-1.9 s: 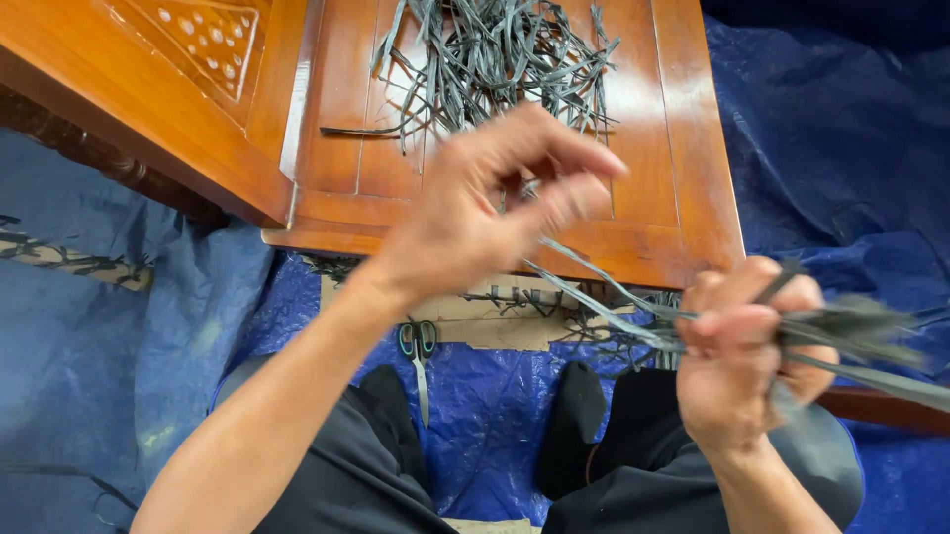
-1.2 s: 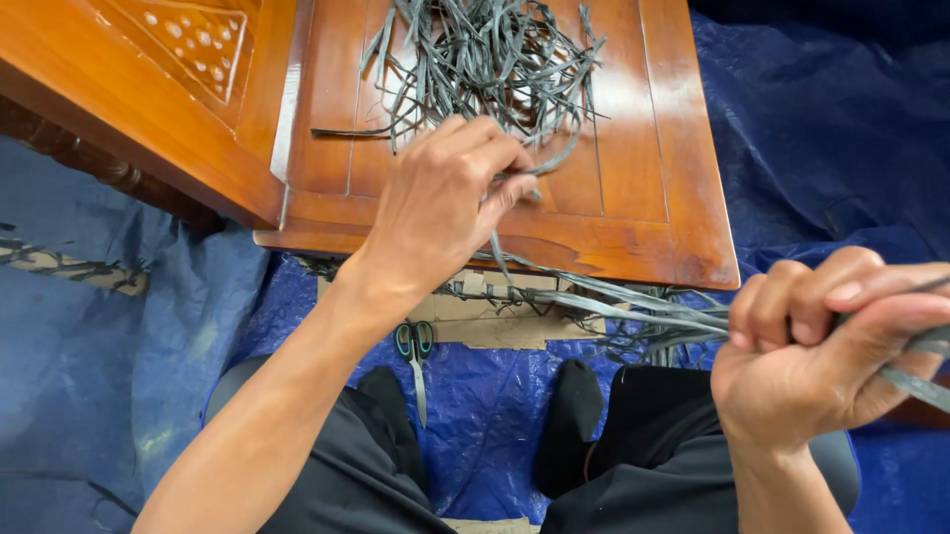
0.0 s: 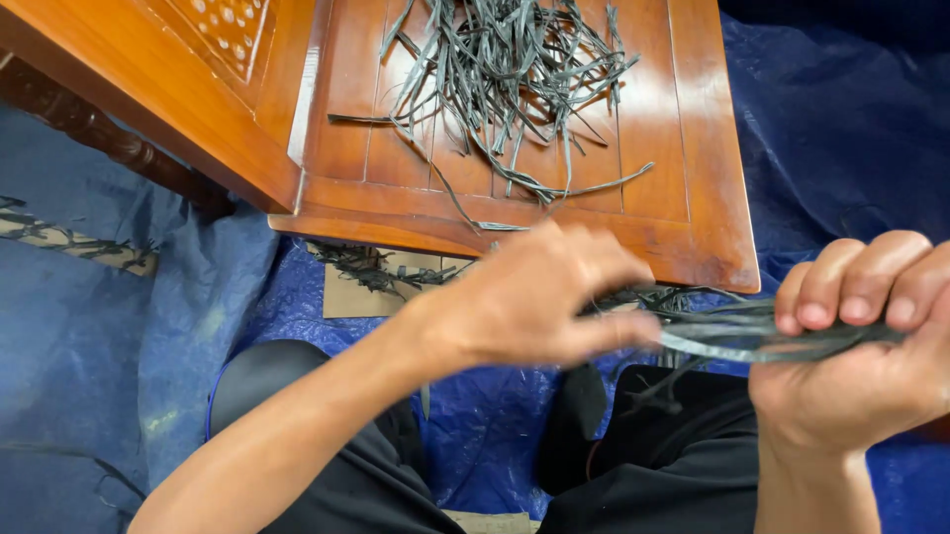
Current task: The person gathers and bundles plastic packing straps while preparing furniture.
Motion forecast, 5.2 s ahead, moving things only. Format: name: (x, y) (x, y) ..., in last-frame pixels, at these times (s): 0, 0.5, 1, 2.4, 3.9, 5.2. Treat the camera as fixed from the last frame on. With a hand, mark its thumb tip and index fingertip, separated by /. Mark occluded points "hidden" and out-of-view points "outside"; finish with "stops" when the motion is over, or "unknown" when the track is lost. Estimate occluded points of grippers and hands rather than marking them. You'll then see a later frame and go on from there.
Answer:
bundle of gray plastic straps: (839, 329) (863, 324) (703, 282) (708, 299) (722, 297) (761, 295)
left hand: (644, 342)/(640, 278) (579, 206)/(551, 191) (643, 267)/(617, 262) (589, 201)/(580, 192) (661, 274)/(659, 254) (421, 101)/(416, 97)
right hand: outside/(863, 331) outside (715, 228)/(673, 231) (740, 231)/(704, 260) (714, 297)/(692, 267) (821, 266)/(743, 307)

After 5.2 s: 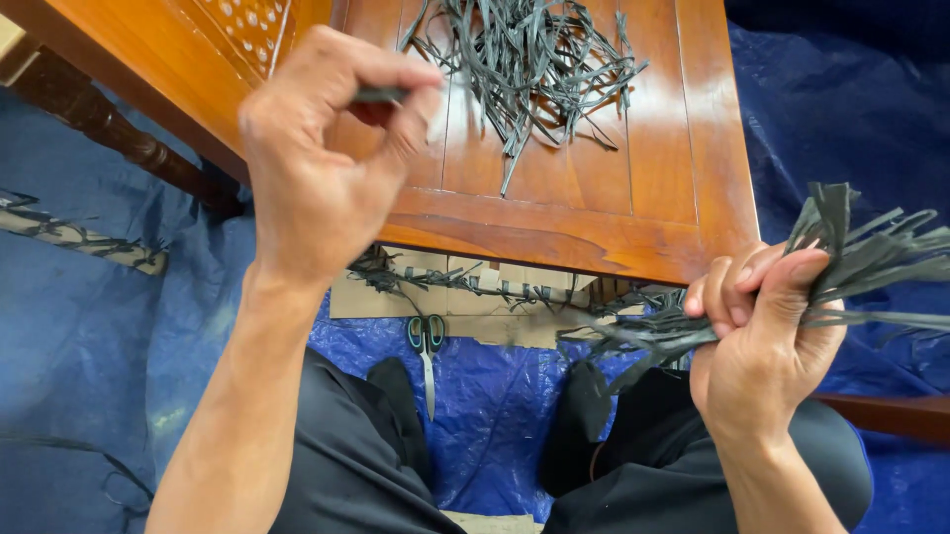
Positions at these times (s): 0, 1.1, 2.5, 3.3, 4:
bundle of gray plastic straps: (764, 294) (701, 294) (658, 300) (683, 300) (715, 299)
left hand: (430, 100)/(426, 96) (483, 193)/(511, 175) (603, 306)/(609, 283) (425, 118)/(409, 117) (327, 62)/(326, 45)
right hand: (824, 264)/(747, 306) (695, 260)/(659, 274) (652, 282)/(621, 276) (640, 280)/(649, 276) (696, 268)/(660, 274)

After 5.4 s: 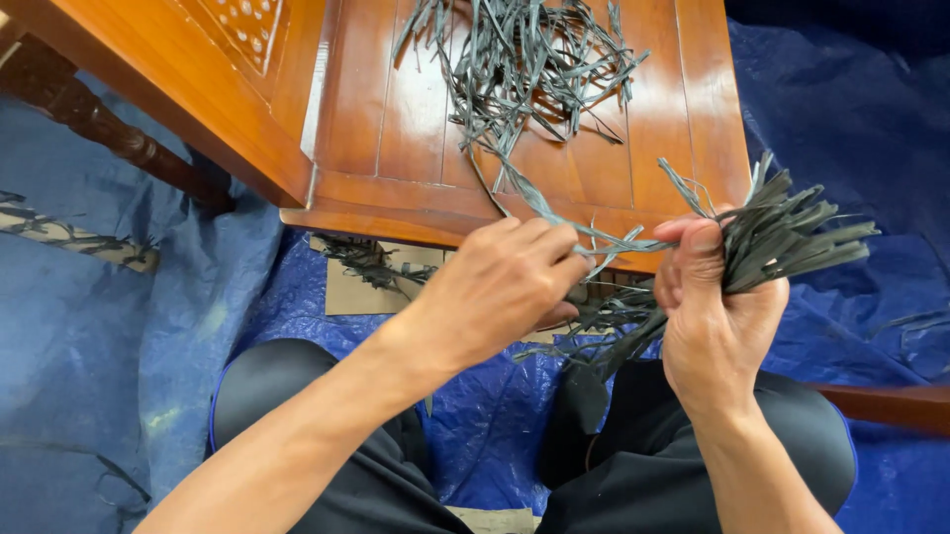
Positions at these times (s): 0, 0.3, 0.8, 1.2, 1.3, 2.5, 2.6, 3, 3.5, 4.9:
bundle of gray plastic straps: (720, 270) (785, 278) (734, 282) (733, 294) (763, 291) (782, 273) (773, 279) (642, 293) (659, 283) (800, 277)
left hand: (574, 305)/(569, 273) (582, 296)/(568, 279) (614, 269)/(597, 265) (662, 342)/(646, 259) (653, 374)/(652, 282) (478, 97)/(474, 88) (471, 76)/(465, 76) (558, 176)/(568, 191) (580, 386)/(561, 385) (530, 95)/(516, 66)
right hand: (699, 228)/(680, 247) (806, 228)/(769, 248) (757, 275)/(702, 268) (730, 273)/(712, 282) (780, 272)/(742, 288) (829, 215)/(777, 256) (810, 216)/(771, 272) (664, 225)/(619, 243) (663, 224)/(617, 218) (851, 210)/(800, 288)

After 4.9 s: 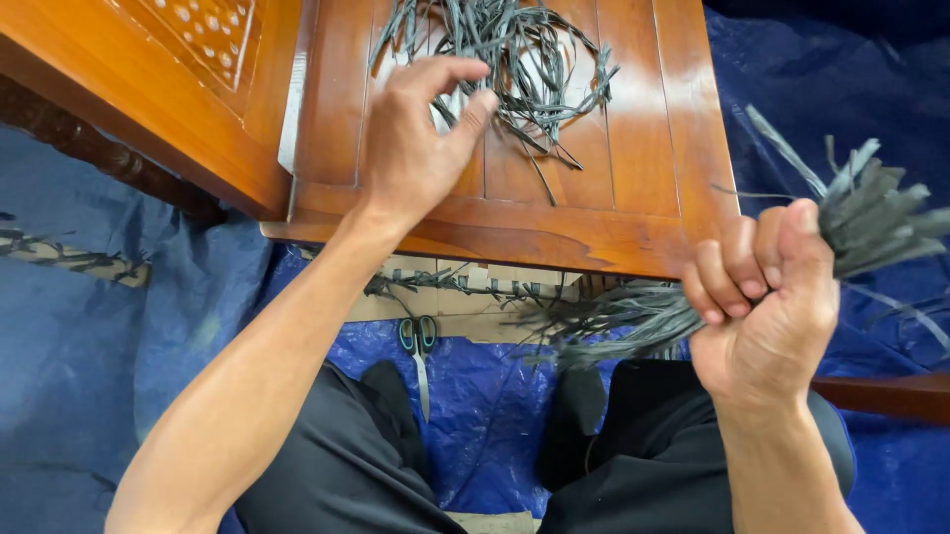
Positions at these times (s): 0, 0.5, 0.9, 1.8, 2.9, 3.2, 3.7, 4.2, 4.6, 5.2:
bundle of gray plastic straps: (764, 274) (728, 291) (664, 298) (769, 320) (643, 269) (622, 251) (611, 246) (704, 241) (704, 250) (786, 271)
tangled pile of gray plastic straps: (502, 59) (502, 59) (502, 59) (502, 59) (502, 59) (502, 59) (502, 59) (502, 59) (502, 59) (476, 29)
left hand: (494, 105)/(479, 77) (554, 300)/(578, 289) (602, 319)/(602, 292) (457, 45)/(438, 57) (480, 33)/(465, 43) (496, 44)/(482, 54) (508, 53)/(490, 60) (636, 200)/(638, 183) (593, 123)/(595, 108) (483, 96)/(486, 85)
right hand: (808, 206)/(766, 285) (693, 269)/(669, 257) (619, 279)/(624, 275) (849, 279)/(795, 319) (645, 212)/(635, 281) (624, 193)/(616, 261) (617, 179)/(610, 245) (691, 205)/(653, 220) (741, 202)/(669, 247) (912, 203)/(803, 274)

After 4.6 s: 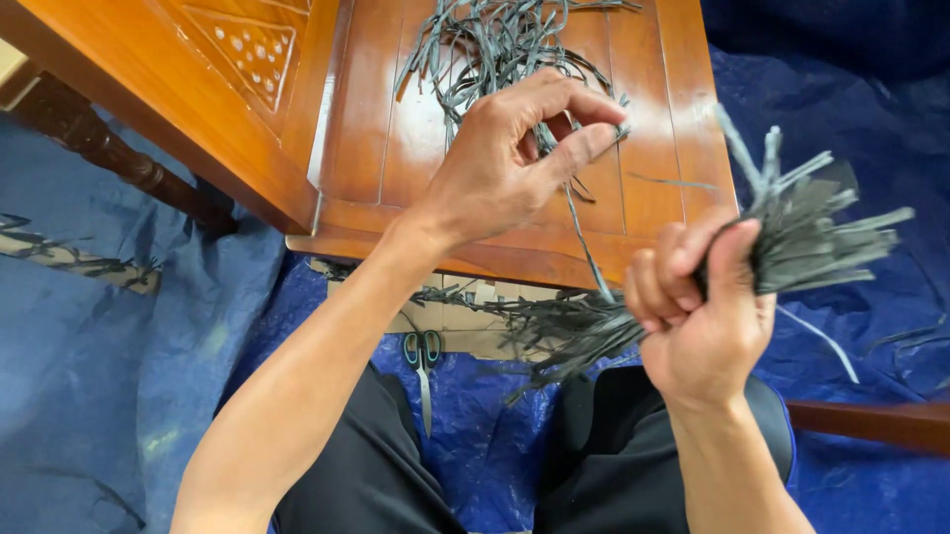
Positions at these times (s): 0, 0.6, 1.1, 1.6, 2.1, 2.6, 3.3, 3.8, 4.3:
bundle of gray plastic straps: (712, 274) (790, 297) (702, 264) (728, 264) (684, 260) (778, 289) (766, 269) (707, 253) (858, 323)
tangled pile of gray plastic straps: (497, 52) (499, 58) (515, 80) (515, 80) (515, 80) (515, 80) (515, 80) (515, 80) (475, 55)
left hand: (609, 151)/(612, 137) (500, 118)/(503, 108) (565, 160)/(553, 152) (590, 205)/(595, 203) (672, 239)/(680, 216) (601, 83)/(628, 66) (696, 54)/(694, 37) (661, 232)/(669, 157) (485, 123)/(481, 110)
right hand: (749, 231)/(679, 271) (909, 239)/(806, 301) (732, 202)/(684, 213) (746, 209)/(695, 237) (673, 227)/(647, 220) (835, 242)/(782, 278) (771, 219)/(723, 213) (713, 210)/(677, 233) outside/(836, 307)

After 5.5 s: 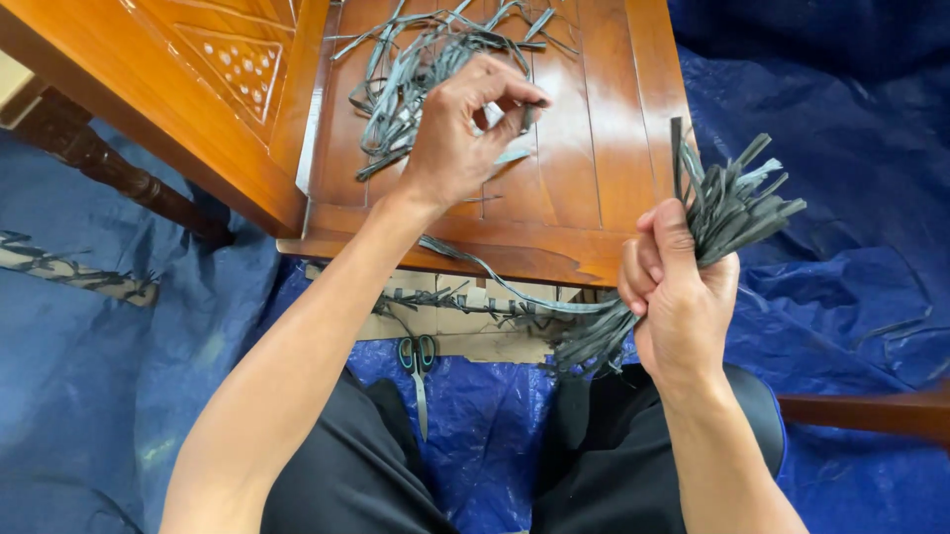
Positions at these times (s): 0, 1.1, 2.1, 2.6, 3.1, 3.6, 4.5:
bundle of gray plastic straps: (675, 255) (677, 247) (658, 246) (801, 290) (784, 292) (717, 277) (700, 270)
tangled pile of gray plastic straps: (423, 86) (423, 86) (423, 86) (443, 92) (434, 85) (425, 93) (425, 93)
left hand: (524, 113)/(541, 101) (582, 170)/(604, 158) (592, 224)/(628, 168) (494, 179)/(502, 136) (477, 190)/(477, 153) (497, 203)/(491, 183) (494, 203)/(495, 191)
right hand: (672, 207)/(648, 236) (655, 210)/(652, 223) (667, 199)/(650, 222) (849, 245)/(806, 270) (859, 250)/(802, 258) (744, 240)/(724, 268) (715, 224)/(702, 258)

